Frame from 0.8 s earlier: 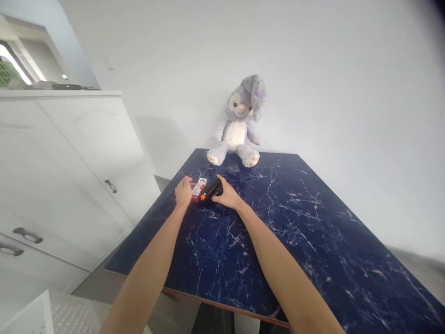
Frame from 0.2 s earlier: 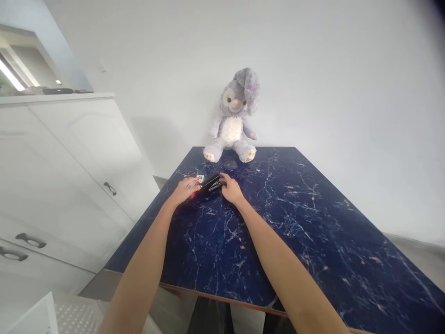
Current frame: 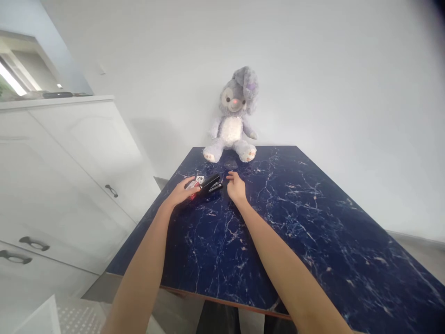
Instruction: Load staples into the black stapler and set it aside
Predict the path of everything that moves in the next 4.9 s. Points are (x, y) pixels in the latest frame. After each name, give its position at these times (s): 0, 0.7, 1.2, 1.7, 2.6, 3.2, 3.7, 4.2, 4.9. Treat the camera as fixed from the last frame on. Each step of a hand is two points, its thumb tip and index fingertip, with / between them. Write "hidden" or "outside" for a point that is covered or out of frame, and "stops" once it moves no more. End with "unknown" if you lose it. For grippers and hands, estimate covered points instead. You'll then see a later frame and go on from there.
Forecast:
red and white staple box: (192, 186) (189, 178) (217, 185) (220, 190) (223, 194) (226, 196) (226, 195) stops
left hand: (199, 187)/(196, 176) (192, 179)/(190, 179) (215, 190)/(220, 177) (215, 197)/(222, 185) (220, 195)/(224, 188) (222, 196)/(227, 189) (222, 196)/(227, 190) (224, 191)/(226, 187) (223, 190)/(227, 186)
right hand: (233, 182)/(228, 172) (227, 183)/(224, 175) (234, 175)/(233, 174) (230, 186)/(228, 185) (241, 192)/(239, 188) (238, 192)/(235, 194) (238, 192)/(234, 194) (240, 190)/(237, 193) (243, 188)/(240, 190)

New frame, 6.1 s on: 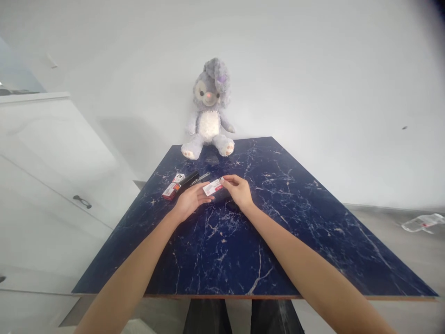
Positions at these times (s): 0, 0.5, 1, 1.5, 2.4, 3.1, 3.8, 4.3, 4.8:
red and white staple box: (212, 187) (212, 187) (209, 188) (202, 190) (167, 191) (171, 192) (170, 192) (168, 191) (168, 195)
left hand: (203, 184)/(210, 182) (211, 193)/(212, 182) (210, 196)/(211, 180) (209, 197)/(203, 175) (166, 192)/(169, 183) (181, 201)/(181, 181) (182, 202)/(181, 183) (169, 199)/(174, 183) unknown
right hand: (222, 180)/(221, 179) (224, 179)/(222, 179) (216, 187)/(213, 181) (213, 191)/(211, 186) (208, 181)/(207, 169) (210, 183)/(206, 178) (202, 189)/(201, 183) (198, 189)/(196, 184) (197, 189)/(195, 185)

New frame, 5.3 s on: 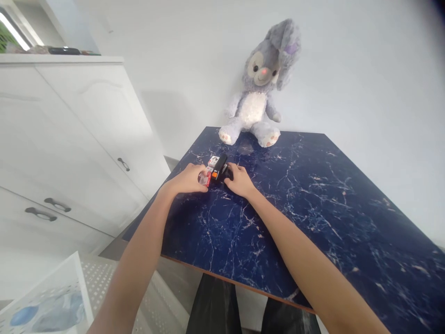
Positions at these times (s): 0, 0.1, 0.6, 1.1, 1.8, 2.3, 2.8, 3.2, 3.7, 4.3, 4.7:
black stapler with orange button: (220, 170) (221, 170) (221, 166) (225, 164) (227, 162) (220, 164) (273, 198) (271, 196) (270, 191) (280, 191) (268, 190)
red and white staple box: (204, 179) (205, 183) (204, 180) (204, 181) (204, 181) (204, 181) (239, 202) (235, 210) (273, 222) stops
red and white staple box: (211, 172) (211, 172) (211, 172) (211, 172) (211, 172) (222, 190) (231, 207) (221, 211) (216, 207) (264, 223) (258, 217)
red and white staple box: hidden hidden (210, 167) (210, 167) (210, 167) (209, 166) (257, 195) (258, 189) (258, 179) stops
small white box with black picture: (213, 161) (213, 161) (213, 161) (213, 161) (213, 161) (217, 157) (273, 186) (275, 185) (275, 180) (284, 181) (289, 182)
left hand: (207, 191)/(207, 179) (206, 195)/(204, 185) (207, 192)/(209, 178) (223, 174)/(224, 166) (255, 177)/(257, 166) (209, 157)/(212, 157) (258, 188)/(264, 184) (252, 184)/(255, 184) (230, 186)/(225, 176) (267, 198)/(264, 181) (252, 193)/(254, 183)
right hand: (228, 180)/(228, 164) (228, 179)/(228, 164) (231, 177)/(229, 166) (252, 189)/(246, 182) (275, 197)/(270, 194) (274, 196)/(268, 193) (281, 200)/(275, 180) (272, 206)/(273, 186) (272, 201)/(274, 184) (279, 201)/(282, 192) (282, 196)/(283, 191)

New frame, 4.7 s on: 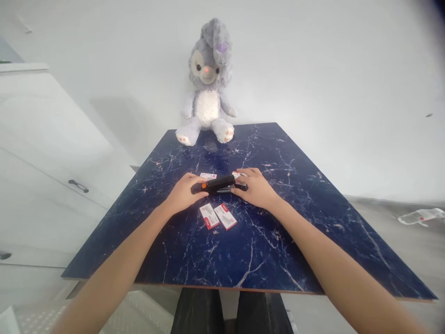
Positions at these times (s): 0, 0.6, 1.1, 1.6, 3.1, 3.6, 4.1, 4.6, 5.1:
black stapler with orange button: (218, 186) (213, 184) (203, 182) (204, 187) hidden hidden hidden hidden hidden
red and white staple box: (225, 216) (225, 216) (224, 216) (231, 217) (210, 187) (203, 180) (208, 183) stops
left hand: (207, 192)/(207, 181) (204, 190)/(204, 177) (197, 188)/(199, 172) (198, 193)/(203, 179) (201, 184)/(201, 182) (197, 178)/(197, 175) (202, 187)/(204, 171) (204, 187)/(204, 172) (206, 193)/(206, 177)
right hand: (233, 188)/(235, 183) (238, 187)/(233, 171) (219, 227)/(204, 209) (228, 220)/(225, 212) (219, 198)/(218, 180) (220, 196)/(219, 180) (218, 195)/(218, 190) (220, 194)/(219, 192) (222, 190)/(220, 190)

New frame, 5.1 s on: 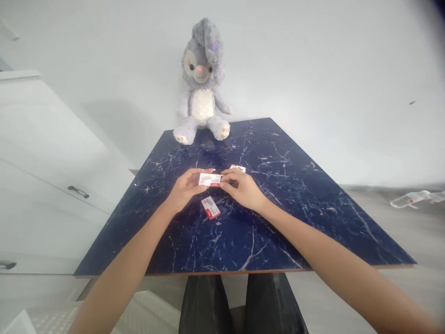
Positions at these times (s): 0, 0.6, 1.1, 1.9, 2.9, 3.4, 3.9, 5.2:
red and white staple box: (210, 180) (210, 179) (211, 178) (207, 171) (212, 182) (208, 181) (216, 195) (228, 200)
silver strip of staples: hidden hidden (226, 175) (232, 208) (232, 208) (232, 208) (232, 208) (235, 186)
left hand: (207, 188)/(206, 173) (208, 185)/(205, 171) (210, 187)/(205, 175) (206, 181)/(198, 172) (216, 191)/(211, 177) (214, 187)/(212, 172) (220, 198)/(224, 187) (204, 184)/(204, 170)
right hand: (222, 185)/(220, 185) (227, 181)/(226, 185) (233, 172)/(231, 176) (226, 178)/(228, 179) (223, 181)/(218, 173) (220, 191)/(212, 172) (228, 199)/(235, 199) (238, 186)/(236, 188)

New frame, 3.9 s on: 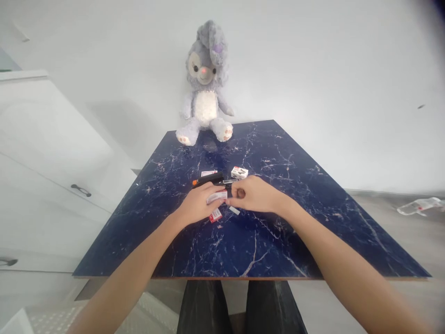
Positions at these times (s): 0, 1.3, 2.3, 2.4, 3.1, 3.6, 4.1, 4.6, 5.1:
black stapler with orange button: (210, 180) (208, 182) (215, 188) stops
red and white staple box: (218, 197) (230, 202) stops
silver strip of staples: (234, 211) (237, 188) (233, 189) (233, 189) (233, 189) hidden hidden hidden hidden
left hand: (222, 200)/(226, 188) (206, 186)/(206, 171) (210, 194)/(213, 179) (210, 194)/(213, 179) (210, 192)/(212, 178) (208, 187)/(208, 174) (209, 188)/(210, 177) stops
right hand: (230, 201)/(238, 202) (241, 188)/(239, 190) (239, 189)/(235, 192) (239, 190)/(235, 193) (238, 190)/(235, 189) (237, 182)/(237, 181) (236, 189)/(234, 188) stops

